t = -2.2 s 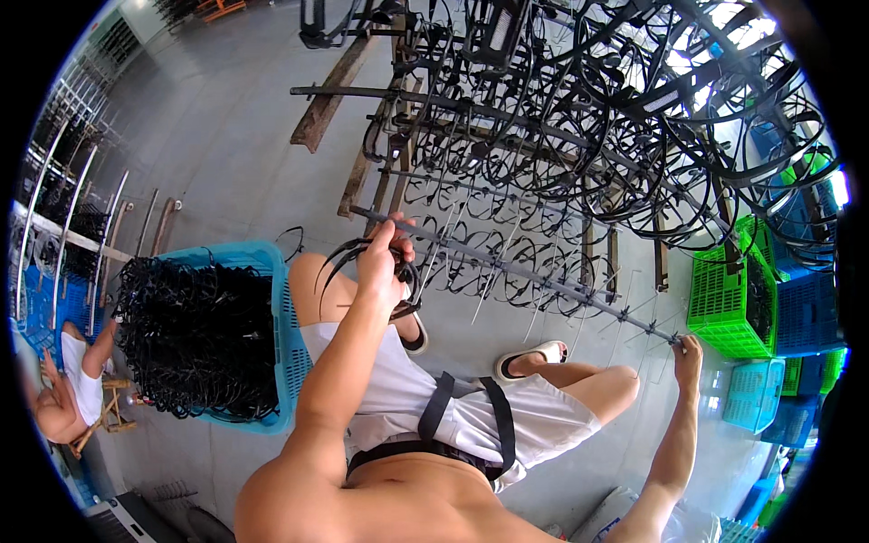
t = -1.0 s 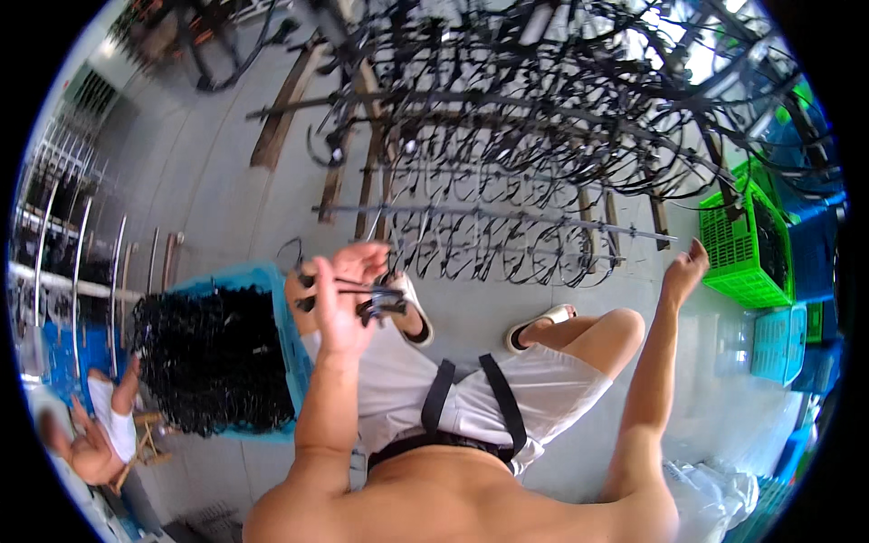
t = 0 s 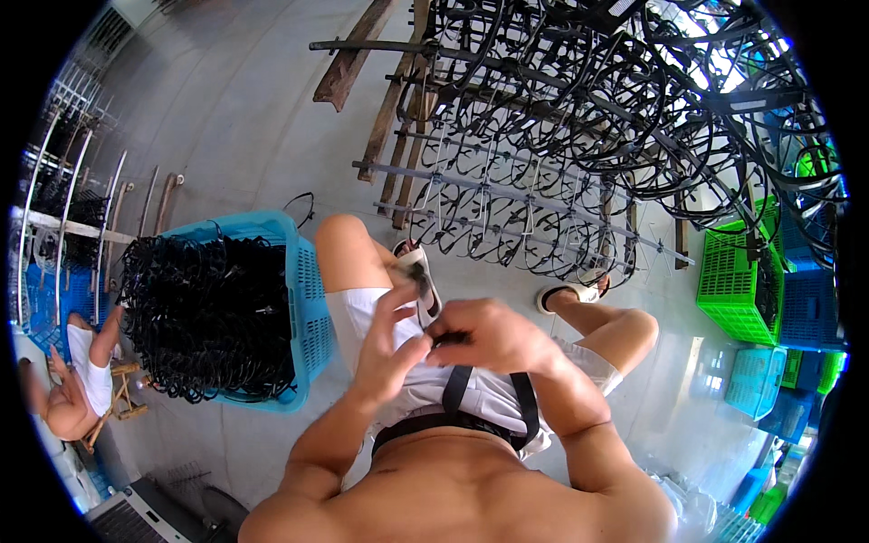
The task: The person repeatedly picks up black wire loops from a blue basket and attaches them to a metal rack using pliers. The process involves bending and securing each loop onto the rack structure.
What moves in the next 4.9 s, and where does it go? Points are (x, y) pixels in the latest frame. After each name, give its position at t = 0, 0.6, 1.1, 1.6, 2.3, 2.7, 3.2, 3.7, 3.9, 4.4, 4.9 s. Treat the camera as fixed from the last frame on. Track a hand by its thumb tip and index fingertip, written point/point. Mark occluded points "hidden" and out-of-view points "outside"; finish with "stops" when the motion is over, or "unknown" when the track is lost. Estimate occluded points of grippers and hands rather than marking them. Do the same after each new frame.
curved black plastic frame: (445, 337) (446, 241) (390, 181) (406, 187) (409, 193) (403, 195) (413, 181) stops
curved black plastic frame: (424, 292) (362, 278) (314, 252) (351, 227) (346, 221) (364, 197) (346, 233) (489, 165) (472, 163) (455, 183) (463, 193)
left hand: (420, 337)/(426, 306) (341, 262)/(380, 246) (389, 235)/(380, 226) (413, 229)/(409, 222) (410, 226)/(403, 213) (412, 215)/(417, 217) (368, 248)/(393, 228) (428, 232)/(428, 227) (455, 236)/(447, 216) (461, 240)/(451, 219) (464, 241)/(463, 232)
right hand: (432, 353)/(431, 332) (456, 289)/(456, 285) (391, 149)/(390, 147) (411, 157)/(409, 154) (410, 166)/(408, 159) (411, 164)/(408, 160) (400, 271)/(398, 247) (505, 199)/(495, 191) (487, 165)/(480, 157) (467, 153)/(465, 149) (472, 166)/(469, 162)

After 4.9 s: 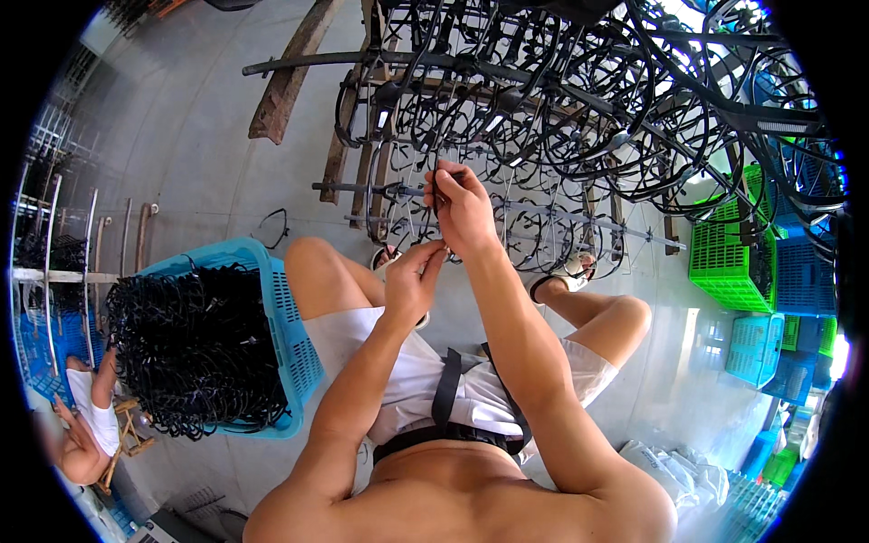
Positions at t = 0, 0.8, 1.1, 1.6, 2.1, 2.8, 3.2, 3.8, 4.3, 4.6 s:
bunch of black plastic frames: hidden hidden hidden (124, 314) (124, 314) (124, 314) (125, 308) (124, 309) (226, 358) (210, 346)
left hand: (441, 251)/(440, 242) (441, 248)/(440, 243) (454, 242)/(444, 246) (217, 298)/(199, 295) (287, 328)/(283, 323) (135, 306)/(105, 291) (140, 328)/(123, 294) (142, 336)/(120, 302) (235, 377)/(209, 347) (208, 362)/(181, 333)
right hand: (443, 172)/(440, 167) (443, 188)/(439, 182) (450, 185)/(447, 179) (429, 278)/(434, 248) (384, 299)/(380, 281) (372, 302)/(371, 295) (365, 300)/(369, 298) (352, 294)/(356, 288) (255, 358)/(209, 328) (240, 350)/(220, 318)

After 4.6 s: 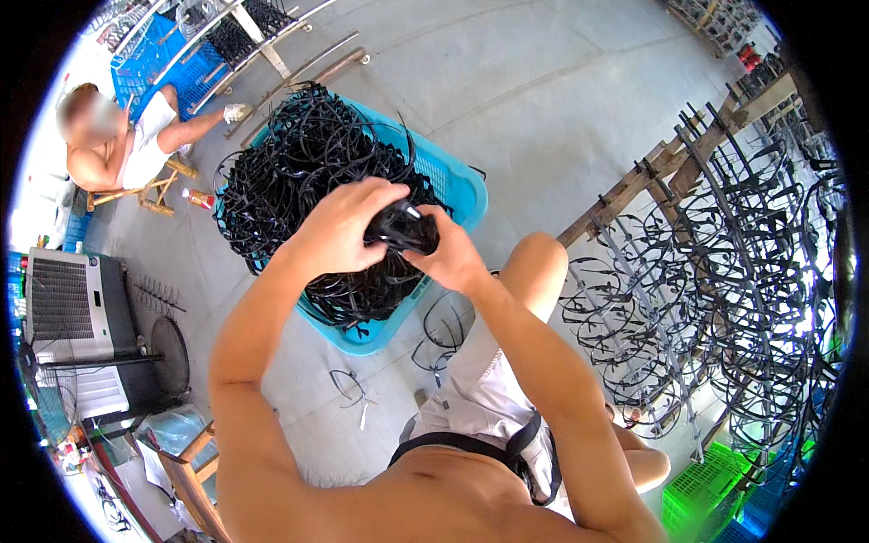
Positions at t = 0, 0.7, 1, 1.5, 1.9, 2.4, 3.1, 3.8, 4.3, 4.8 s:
bunch of black plastic frames: (401, 228) (409, 213) (420, 191) (309, 239) (327, 231) (545, 345) (564, 409) (603, 339) (625, 335) (594, 362)
small tangle of black plastic frames: hidden hidden (455, 174) (458, 134) hidden hidden hidden hidden hidden hidden
curved black plastic frame: hidden hidden hidden hidden hidden (595, 337) (626, 402) (684, 347) (642, 411) (693, 363)
left hand: (379, 237)/(397, 193) (366, 183)/(399, 165) (407, 195)/(408, 174) (238, 230)/(238, 199) (273, 216)/(278, 193) (523, 240)/(522, 268) (592, 435)/(596, 432) (624, 370)/(637, 357) (630, 391)/(642, 380) (622, 379)/(635, 371)
right hand: (410, 256)/(419, 213) (408, 245)/(427, 197) (449, 205)/(453, 202) (457, 171)/(471, 172) (398, 264)/(393, 232) (578, 356)/(569, 361) (637, 425)/(644, 407) (678, 361)/(675, 358) (651, 428)/(642, 425) (691, 372)/(688, 367)

